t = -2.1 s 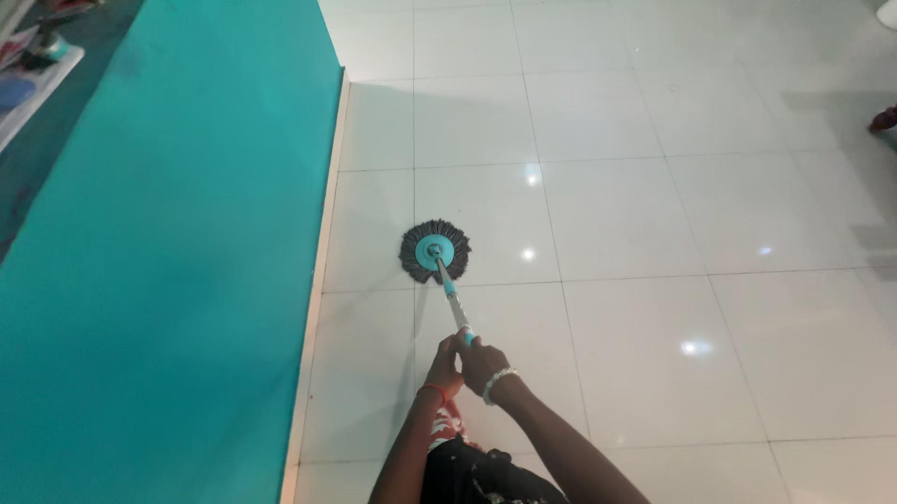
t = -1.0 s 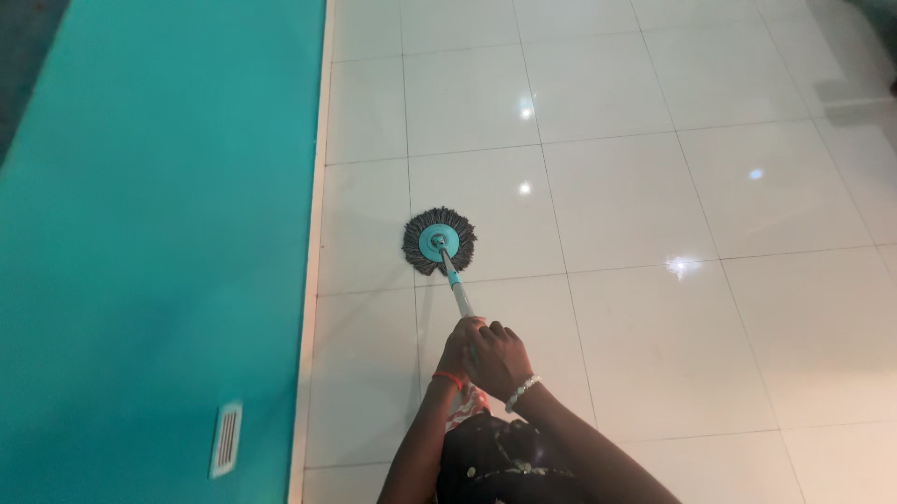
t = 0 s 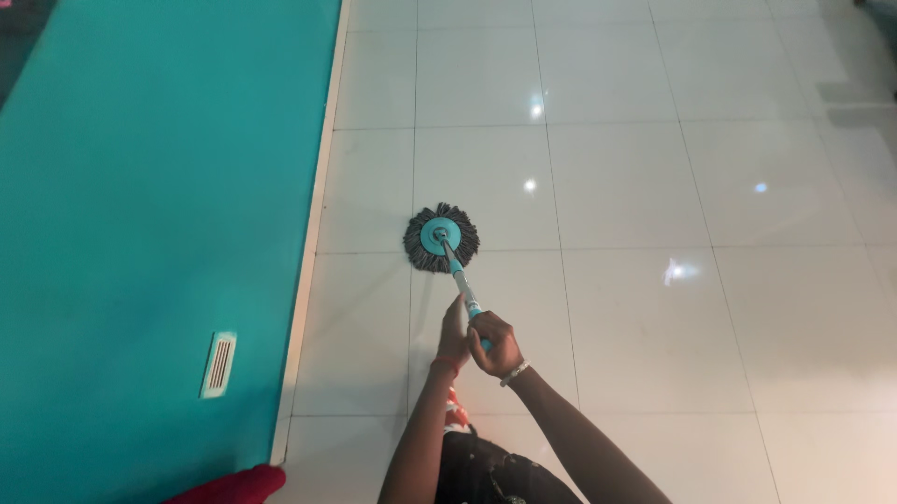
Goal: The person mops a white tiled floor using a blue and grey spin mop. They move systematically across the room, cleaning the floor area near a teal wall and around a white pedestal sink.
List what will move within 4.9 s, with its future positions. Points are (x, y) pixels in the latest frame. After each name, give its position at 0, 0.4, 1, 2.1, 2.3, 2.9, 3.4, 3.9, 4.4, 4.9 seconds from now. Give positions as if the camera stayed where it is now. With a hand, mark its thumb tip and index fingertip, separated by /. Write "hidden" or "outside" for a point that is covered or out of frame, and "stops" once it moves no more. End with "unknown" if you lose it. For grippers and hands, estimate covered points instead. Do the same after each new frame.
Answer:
blue and grey spin mop: (446, 245) (410, 176) (397, 136) (369, 41) (369, 40) (410, 75) (448, 105) (485, 72) (501, 42) (517, 72)
left hand: (478, 324)/(460, 294) (398, 286)/(407, 281) (384, 230)/(397, 229) (334, 130)/(345, 133) (330, 133)/(342, 136) (358, 151)/(370, 155) (377, 180)/(391, 182) (378, 154)/(390, 157) (376, 131)/(388, 137) (417, 134)/(429, 140)
right hand: (471, 329)/(473, 338) (438, 280)/(434, 276) (436, 226)/(441, 213) (394, 90)/(403, 91) (401, 91)/(402, 87) (434, 142)/(435, 137) (441, 163)/(451, 159) (479, 122)/(485, 119) (511, 105)/(515, 101) (535, 134)/(541, 132)

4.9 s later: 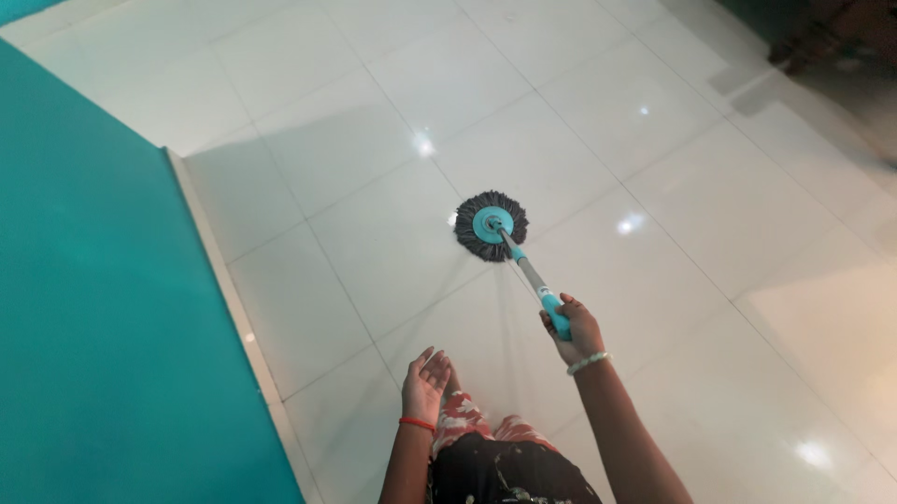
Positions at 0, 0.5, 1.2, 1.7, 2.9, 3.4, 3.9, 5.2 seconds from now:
blue and grey spin mop: (502, 232) (525, 250) (519, 160) (521, 105) (524, 172) (612, 254) (644, 278) (456, 122)
left hand: (419, 358)/(432, 349) (446, 360)/(460, 351) (441, 282)/(453, 277) (443, 268)/(449, 264) (529, 346)/(527, 335) (621, 383)/(615, 367) (631, 406)/(624, 388) (498, 295)/(496, 285)
right hand: (561, 307)/(563, 297) (557, 325)/(553, 311) (550, 216)/(543, 216) (551, 158)/(545, 161) (614, 256)/(606, 232) (729, 320)/(705, 294) (714, 345)/(705, 338) (530, 171)/(523, 165)

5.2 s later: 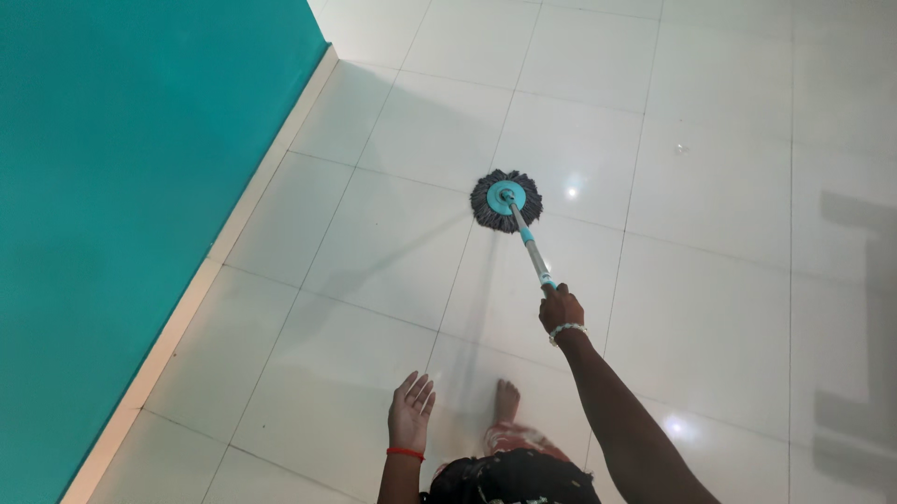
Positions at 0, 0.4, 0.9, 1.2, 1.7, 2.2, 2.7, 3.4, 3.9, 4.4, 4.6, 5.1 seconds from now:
blue and grey spin mop: (512, 206) (516, 197) (532, 264) (549, 323) (567, 446) outside outside outside outside outside outside outside
left hand: (401, 385)/(415, 374) (420, 383)/(432, 373) (412, 433)/(427, 420) (409, 502)/(426, 485) outside outside outside outside outside outside outside outside
right hand: (543, 303)/(544, 292) (570, 300)/(569, 285) (578, 377)/(577, 362) (586, 454)/(586, 437) outside outside outside outside outside outside outside outside

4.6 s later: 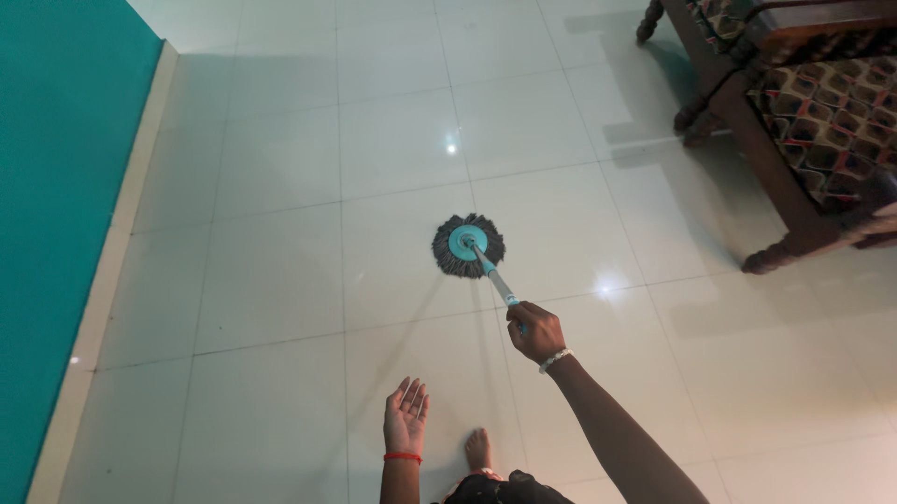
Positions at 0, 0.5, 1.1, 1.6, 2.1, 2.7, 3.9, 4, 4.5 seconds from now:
blue and grey spin mop: (475, 251) (472, 191) (457, 286) (461, 333) (418, 227) (389, 168) (376, 283) (366, 266) (332, 194)
left hand: (397, 390)/(408, 378) (384, 384)/(393, 376) (399, 433)/(409, 416) (399, 457)/(409, 440) (358, 388)/(370, 375) (300, 369)/(311, 359) (347, 406)/(361, 393) (339, 398)/(352, 384) (275, 327)/(294, 318)
right hand: (515, 319)/(512, 316) (517, 277)/(508, 260) (513, 390)/(506, 380) (510, 423)/(511, 432) (465, 300)/(462, 297) (427, 242)/(421, 228) (421, 395)/(418, 396) (410, 378)/(410, 378) (370, 278)/(369, 277)

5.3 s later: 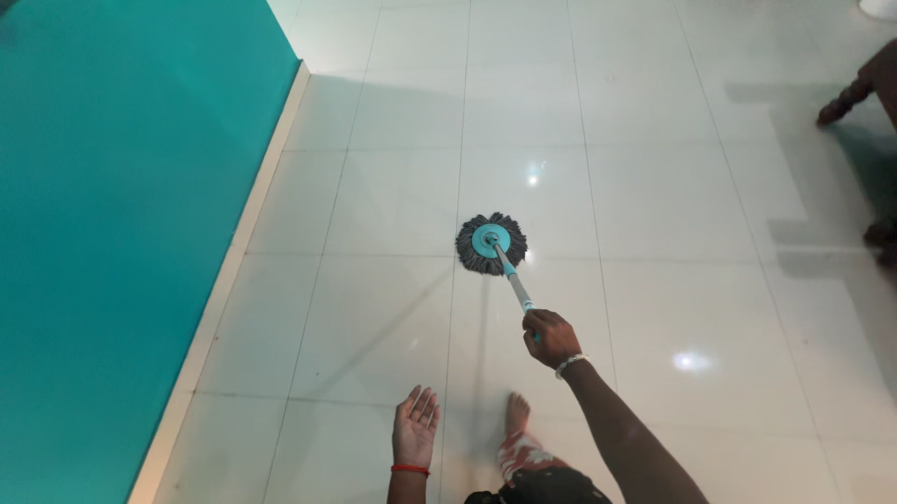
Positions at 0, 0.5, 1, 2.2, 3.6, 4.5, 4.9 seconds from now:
blue and grey spin mop: (498, 249) (489, 183) (477, 132) (481, 118) (425, 13) outside outside
left hand: (407, 399)/(420, 388) (417, 327)/(428, 319) (401, 270)/(410, 265) (447, 224)/(457, 222) (408, 100)/(416, 102) (456, 43)/(470, 41) (445, 17)/(447, 22)
right hand: (531, 330)/(529, 327) (518, 261)/(515, 258) (507, 198)/(502, 195) (533, 171)/(533, 165) (461, 38)/(460, 38) (457, 3)/outside outside

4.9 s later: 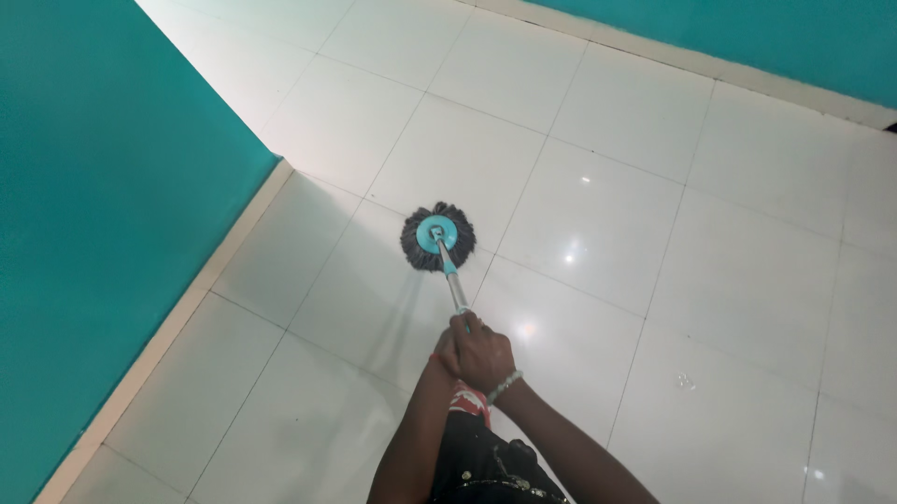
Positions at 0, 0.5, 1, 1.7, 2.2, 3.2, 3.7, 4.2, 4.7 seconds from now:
blue and grey spin mop: (440, 244) (406, 172) (420, 172) (429, 146) (416, 123) (417, 131) (398, 126) (378, 124) (363, 108)
left hand: (474, 320)/(478, 314) (433, 226)/(441, 235) (443, 252)/(442, 260) (470, 241)/(463, 237) (448, 215)/(440, 214) (462, 223)/(456, 223) (453, 190)/(446, 192) (429, 200)/(423, 201) (399, 197)/(393, 195)
right hand: (440, 347)/(458, 323) (489, 291)/(493, 277) (502, 262)/(503, 253) (530, 223)/(525, 217) (530, 216)/(528, 212) (496, 198)/(493, 195) (499, 200)/(497, 197) (529, 243)/(528, 235) (506, 233)/(508, 231)

